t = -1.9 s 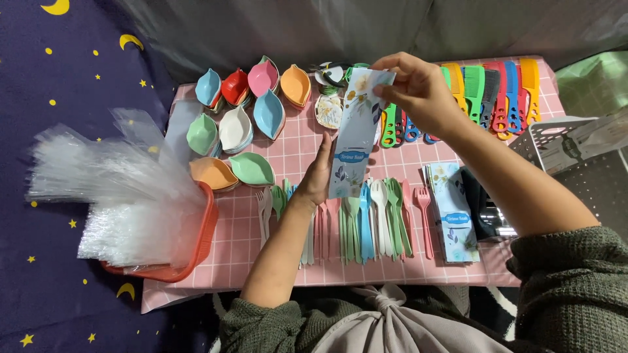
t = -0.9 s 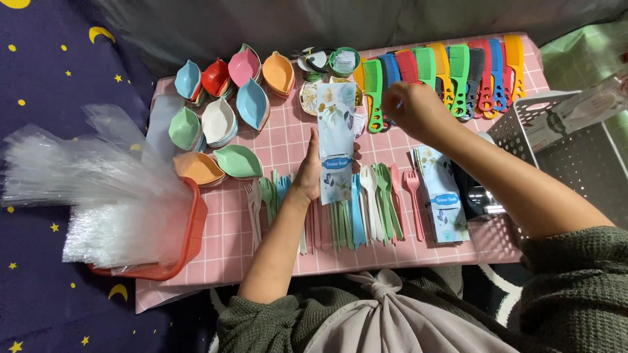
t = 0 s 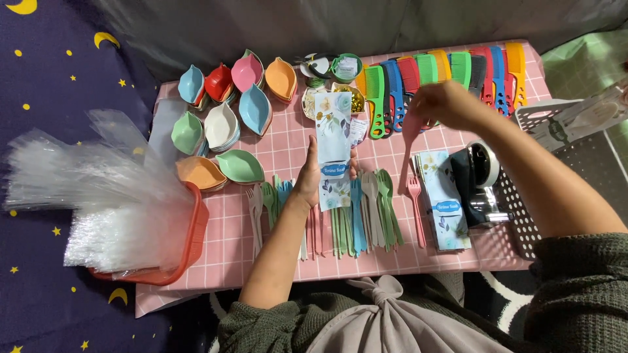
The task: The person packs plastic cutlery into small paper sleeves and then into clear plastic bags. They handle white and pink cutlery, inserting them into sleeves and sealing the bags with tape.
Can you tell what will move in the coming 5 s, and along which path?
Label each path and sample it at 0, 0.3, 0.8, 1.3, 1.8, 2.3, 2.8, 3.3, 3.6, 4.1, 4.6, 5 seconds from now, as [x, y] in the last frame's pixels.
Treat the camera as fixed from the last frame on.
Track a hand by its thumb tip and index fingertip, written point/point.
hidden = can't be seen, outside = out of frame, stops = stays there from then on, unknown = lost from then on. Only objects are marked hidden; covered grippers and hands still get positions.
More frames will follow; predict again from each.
floral paper sleeve: [334, 150] [338, 149] [341, 146] [339, 146] [345, 153] [258, 140] [322, 141] [334, 145] [342, 140] [344, 130] [338, 125] [334, 124]
pink plastic spoon: [408, 147] [401, 53] [356, 108] [349, 123] [353, 158] [264, 142] [331, 151] [342, 148] [350, 142] [347, 134] [342, 127] [338, 127]
pink plastic fork: [417, 209] [417, 209] [417, 209] [417, 209] [417, 209] [417, 209] [417, 213] [401, 54] [365, 46] [335, 79] [329, 80] [324, 88]
clear plastic bag: [336, 196] [339, 195] [341, 193] [340, 191] [345, 197] [279, 177] [331, 187] [340, 187] [343, 183] [344, 174] [340, 168] [337, 168]
left hand: [310, 137]/[353, 149] [316, 137]/[356, 143] [321, 133]/[361, 141] [320, 131]/[360, 142] [324, 128]/[360, 145] [231, 132]/[277, 127] [297, 127]/[345, 139] [315, 126]/[352, 139] [326, 121]/[364, 138] [323, 114]/[362, 124] [317, 108]/[355, 117] [313, 107]/[354, 112]
right hand: [420, 111]/[411, 110] [435, 13]/[428, 15] [366, 66]/[366, 69] [352, 82]/[348, 87] [365, 117]/[357, 114] [402, 167]/[400, 163] [407, 189]/[408, 179] [419, 39]/[417, 28] [388, 22]/[383, 11] [343, 53]/[330, 47] [337, 52]/[321, 53] [335, 60]/[320, 63]

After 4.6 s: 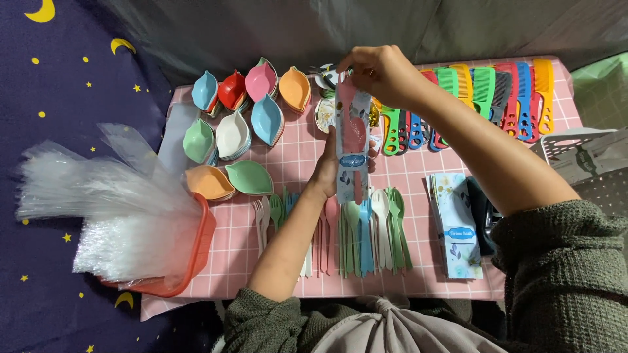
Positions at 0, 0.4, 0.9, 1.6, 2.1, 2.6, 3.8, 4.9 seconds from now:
floral paper sleeve: [352, 145] [348, 145] [346, 145] [350, 154] [350, 159] [342, 158] stops
pink plastic spoon: [357, 155] [353, 154] [352, 155] [355, 164] [355, 168] [347, 166] stops
pink plastic fork: [346, 118] [339, 127] [341, 145] [353, 155] [355, 174] [349, 178] stops
pink chopsticks: hidden hidden hidden hidden hidden hidden [417, 188] [418, 156]
clear plastic bag: [352, 189] [348, 189] [347, 188] [350, 197] [349, 203] [345, 203] stops
left hand: [331, 127]/[371, 137] [327, 127]/[370, 132] [325, 121]/[368, 139] [329, 132]/[373, 151] [329, 137]/[373, 153] [320, 140]/[364, 154] stops
right hand: [355, 72]/[339, 72] [353, 81]/[338, 83] [347, 114]/[333, 111] [355, 99]/[344, 103] [351, 117]/[342, 121] [399, 155]/[398, 153] [413, 156]/[414, 150] [426, 140]/[427, 119]

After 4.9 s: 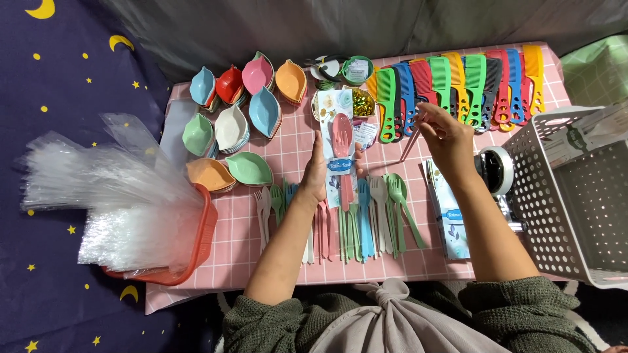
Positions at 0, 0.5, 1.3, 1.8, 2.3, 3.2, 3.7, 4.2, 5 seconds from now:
floral paper sleeve: [339, 149] [347, 154] [358, 156] [356, 155] [352, 154] [349, 150] [292, 133] [331, 146] [329, 139]
pink plastic spoon: [344, 156] [352, 161] [360, 163] [359, 162] [356, 159] [354, 160] [304, 148] [337, 160] [332, 141]
pink plastic fork: [343, 158] [350, 164] [359, 165] [358, 164] [354, 161] [353, 162] [305, 151] [336, 162] [332, 143]
pink chopsticks: [413, 139] [440, 58] [349, 103] [348, 125] [344, 142] [342, 149] [291, 139] [325, 150] [321, 138]
clear plastic bag: [341, 192] [348, 197] [354, 196] [354, 195] [353, 193] [351, 179] [306, 158] [334, 168] [327, 149]
left hand: [319, 132]/[358, 142] [327, 137]/[365, 146] [338, 140]/[378, 154] [336, 136]/[375, 147] [330, 129]/[372, 144] [318, 103]/[371, 118] [251, 101]/[311, 100] [296, 102]/[354, 116] [270, 111]/[311, 89]
right hand: [420, 124]/[419, 103] [471, 22]/[482, 15] [344, 67]/[333, 51] [344, 83]/[338, 77] [341, 104]/[333, 95] [347, 101]/[333, 80] [417, 267]/[428, 268] [332, 111]/[325, 93] [325, 106]/[320, 104]

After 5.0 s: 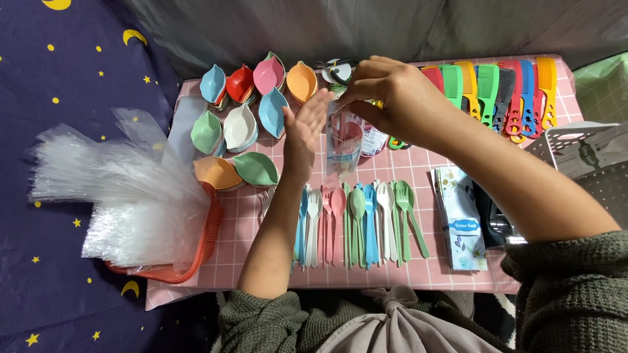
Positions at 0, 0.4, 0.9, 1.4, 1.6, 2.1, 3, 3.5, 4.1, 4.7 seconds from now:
floral paper sleeve: [343, 142] [336, 136] [339, 149] [326, 121] [325, 121] [350, 136] [362, 153] [341, 115] [344, 122] [355, 146]
pink plastic spoon: [347, 144] [338, 139] [338, 137] [338, 135] [338, 134] [354, 141] [352, 131] [351, 127] [354, 133] [358, 151]
pink plastic fork: [346, 146] [337, 141] [337, 139] [338, 137] [338, 136] [353, 143] [352, 133] [351, 129] [353, 135] [357, 153]
pink chopsticks: [336, 140] [328, 137] [328, 137] [328, 137] [327, 136] [343, 138] [343, 132] [343, 129] [345, 135] [347, 149]
clear plastic bag: [341, 152] [336, 142] [338, 153] [325, 116] [322, 113] [351, 128] [364, 144] [333, 99] [336, 105] [355, 133]
left hand: [284, 111]/[325, 90] [276, 119]/[316, 102] [340, 144]/[333, 120] [308, 105]/[313, 101] [305, 103]/[309, 99] [338, 111]/[346, 108] [364, 134]/[369, 118] [311, 82]/[310, 70] [306, 84]/[315, 81] [343, 115]/[347, 111]
right hand: [342, 108]/[337, 106] [342, 116]/[342, 116] [340, 126]/[336, 121] [363, 177]/[352, 167] [362, 185]/[353, 173] [369, 128]/[373, 86] [379, 120]/[373, 103] [374, 173]/[366, 162] [371, 174]/[371, 168] [368, 112]/[366, 109]

